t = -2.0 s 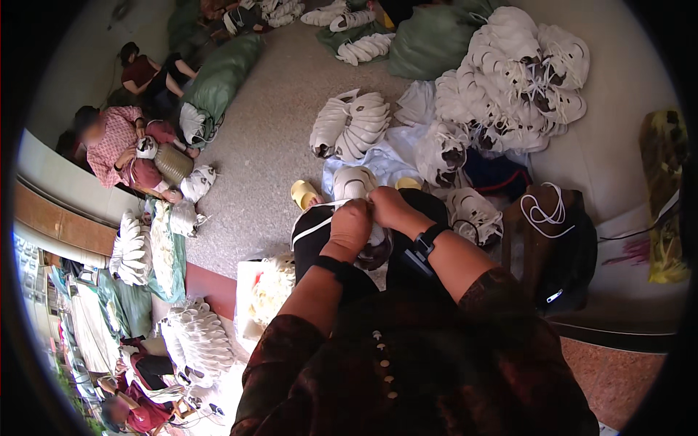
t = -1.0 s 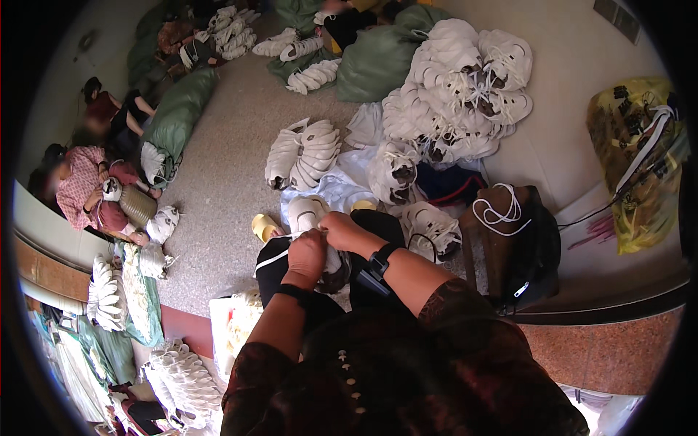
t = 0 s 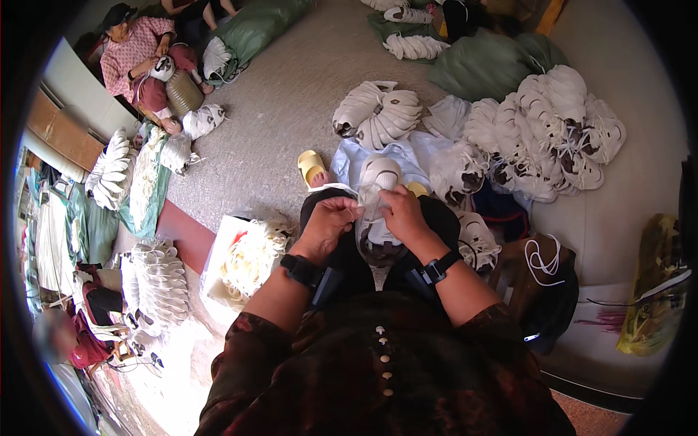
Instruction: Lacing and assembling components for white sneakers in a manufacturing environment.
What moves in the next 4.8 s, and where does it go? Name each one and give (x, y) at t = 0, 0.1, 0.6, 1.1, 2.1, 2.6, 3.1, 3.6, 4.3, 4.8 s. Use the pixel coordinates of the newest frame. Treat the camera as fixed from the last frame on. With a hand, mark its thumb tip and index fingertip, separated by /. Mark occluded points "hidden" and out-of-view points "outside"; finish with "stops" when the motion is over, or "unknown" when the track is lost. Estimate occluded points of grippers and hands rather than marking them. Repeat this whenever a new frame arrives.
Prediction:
white flat shoelace: (353, 198) (364, 191) (384, 195) (382, 192) (411, 186) (404, 201) (390, 205) (385, 212) (591, 260) (511, 201)
left hand: (358, 206)/(356, 207) (368, 198)/(365, 197) (380, 191)/(375, 189) (377, 203)/(375, 199) (372, 206)/(365, 202) (368, 230)/(371, 228) (385, 207)/(387, 205) (385, 214)/(385, 211) (373, 236)/(379, 216) (373, 209)/(370, 198)
right hand: (384, 208)/(382, 198) (384, 208)/(381, 193) (385, 206)/(383, 193) (388, 197)/(386, 194) (460, 172)/(457, 177) (439, 189)/(438, 185) (389, 209)/(385, 214) (381, 219)/(381, 229) unknown

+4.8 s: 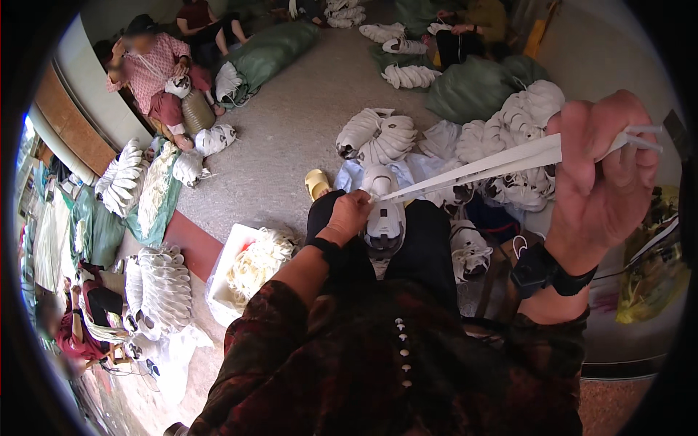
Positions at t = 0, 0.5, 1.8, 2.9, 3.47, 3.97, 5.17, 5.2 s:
white flat shoelace: (476, 171) (390, 231) (382, 231) (386, 240) (390, 251) (384, 228) stops
left hand: (372, 210)/(369, 201) (394, 235)/(395, 234) (396, 231)/(392, 239) (404, 233)/(395, 238) (415, 260)/(405, 260) (405, 272)/(406, 264) stops
right hand: (627, 144)/(598, 150) (394, 188)/(391, 186) (397, 200)/(398, 200) (380, 196)/(371, 196) (374, 201)/(382, 199) (386, 180)/(386, 184) (395, 204)/(395, 203) (392, 202)/(392, 201)

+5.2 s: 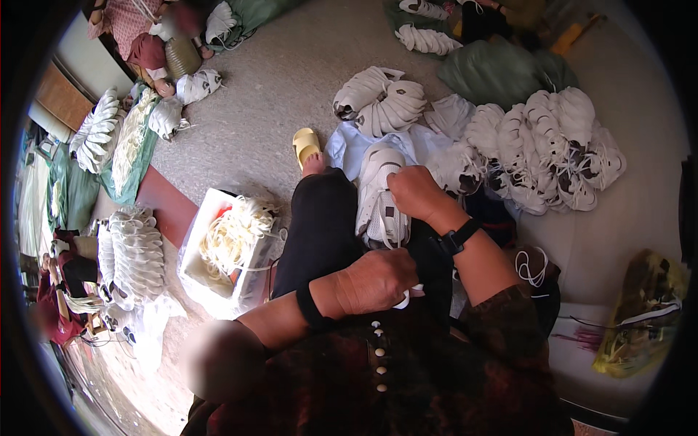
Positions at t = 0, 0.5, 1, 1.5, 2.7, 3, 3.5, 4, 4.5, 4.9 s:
white flat shoelace: (389, 231) (391, 226) (390, 219) (394, 238) (393, 234) (394, 235) (397, 248) (393, 234) (403, 226) (407, 221)
left hand: (409, 291)/(405, 286) (405, 288)/(405, 283) (411, 273)/(403, 267) (411, 304)/(403, 300) (409, 300)/(406, 295) (415, 301)/(407, 295) (429, 321)/(411, 314) (435, 302)/(413, 297) (457, 291)/(441, 288) (452, 272)/(436, 271)
right hand: (398, 192)/(398, 190) (400, 196)/(401, 191) (400, 186)/(399, 188) (395, 205)/(395, 188) (394, 183)/(389, 184) (389, 186)/(388, 186) (379, 186)/(384, 180) (389, 189)/(394, 188) (408, 205)/(412, 208) (390, 223)/(391, 210)

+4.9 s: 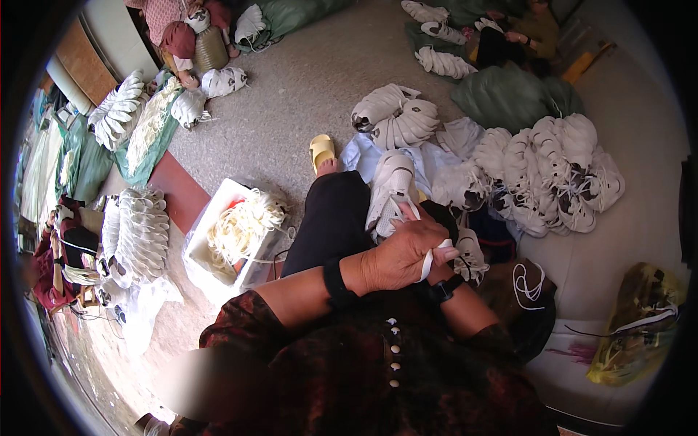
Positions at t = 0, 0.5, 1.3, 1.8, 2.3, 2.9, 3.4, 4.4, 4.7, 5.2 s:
white flat shoelace: (414, 216) (413, 216) (398, 212) (394, 202) (397, 203) (396, 204) (393, 196) (401, 197) (404, 198) (398, 202)
left hand: (454, 257)/(439, 258) (453, 268)/(439, 268) (399, 217)/(388, 235) (191, 215)/(200, 230) (380, 192)/(372, 183) (408, 189)/(396, 198) (371, 202)/(369, 203) (156, 234)/(154, 238) (164, 244)/(160, 245) (312, 211)/(311, 215)
right hand: (397, 222)/(399, 210) (391, 207)/(397, 196) (401, 182)/(399, 191) (475, 246)/(477, 254) (413, 219)/(414, 206) (399, 219)/(410, 204) (401, 216)/(407, 202) (557, 226)/(558, 225) (600, 244)/(600, 247) (467, 217)/(470, 227)

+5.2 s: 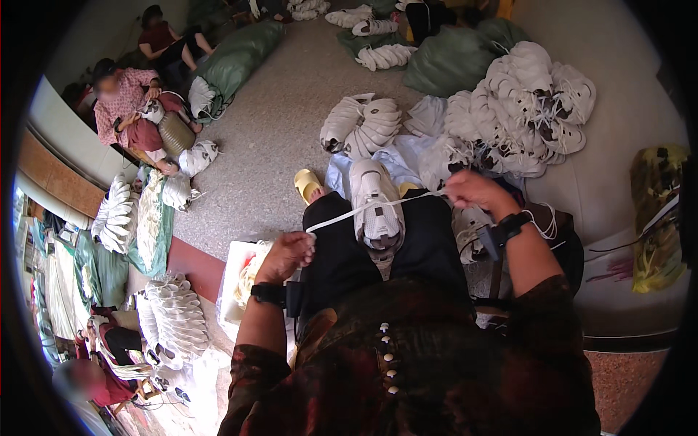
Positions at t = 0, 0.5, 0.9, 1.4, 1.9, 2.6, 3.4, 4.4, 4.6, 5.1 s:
white flat shoelace: (376, 204) (372, 199) (372, 199) (367, 201) (342, 205) (350, 200) (350, 197) (339, 198) (340, 199) (381, 194)
left hand: (306, 243)/(307, 247) (358, 211)/(355, 214) (357, 212)/(354, 216) (359, 210)/(360, 211) (379, 207)/(378, 205) (357, 221)/(352, 224) (355, 204)/(354, 201) (359, 212)/(355, 213) (356, 209)/(355, 209) (353, 210)/(351, 209)
right hand: (447, 189)/(455, 197) (393, 194)/(396, 198) (393, 197)/(396, 201) (388, 197)/(391, 198) (387, 210)/(389, 204) (388, 209)/(390, 208) (373, 209)/(373, 207) (370, 209)/(369, 208) (366, 209)/(366, 209) (412, 181)/(412, 184)

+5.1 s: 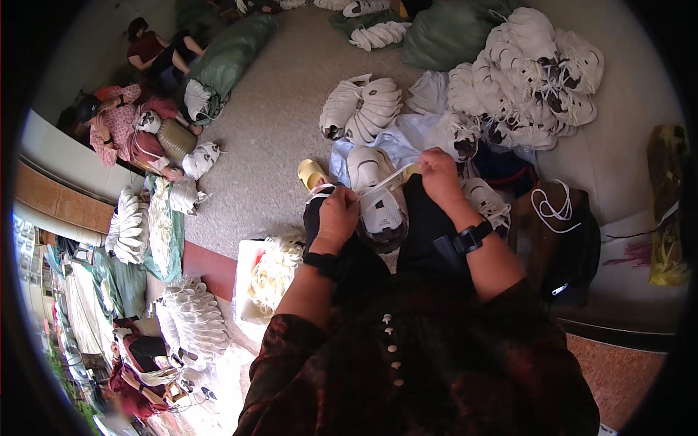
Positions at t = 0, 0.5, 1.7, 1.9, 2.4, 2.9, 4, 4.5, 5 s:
white flat shoelace: (382, 183) (380, 186) (421, 218) (407, 199) (371, 194) (372, 193) (377, 194) (371, 194) (409, 191)
left hand: (354, 202)/(353, 201) (360, 187)/(358, 187) (380, 197)/(372, 197) (317, 215)/(313, 215) (293, 232)/(291, 229) (354, 192)/(343, 193) (362, 188)/(362, 184) (337, 186)/(338, 186) (366, 204)/(359, 198)
right hand: (413, 168)/(413, 170) (404, 170)/(405, 182) (486, 199)/(495, 214) (518, 178)/(525, 191) (423, 195)/(425, 181) (388, 186)/(391, 190) (394, 205)/(402, 202) (406, 182)/(409, 178) (502, 168)/(510, 164)

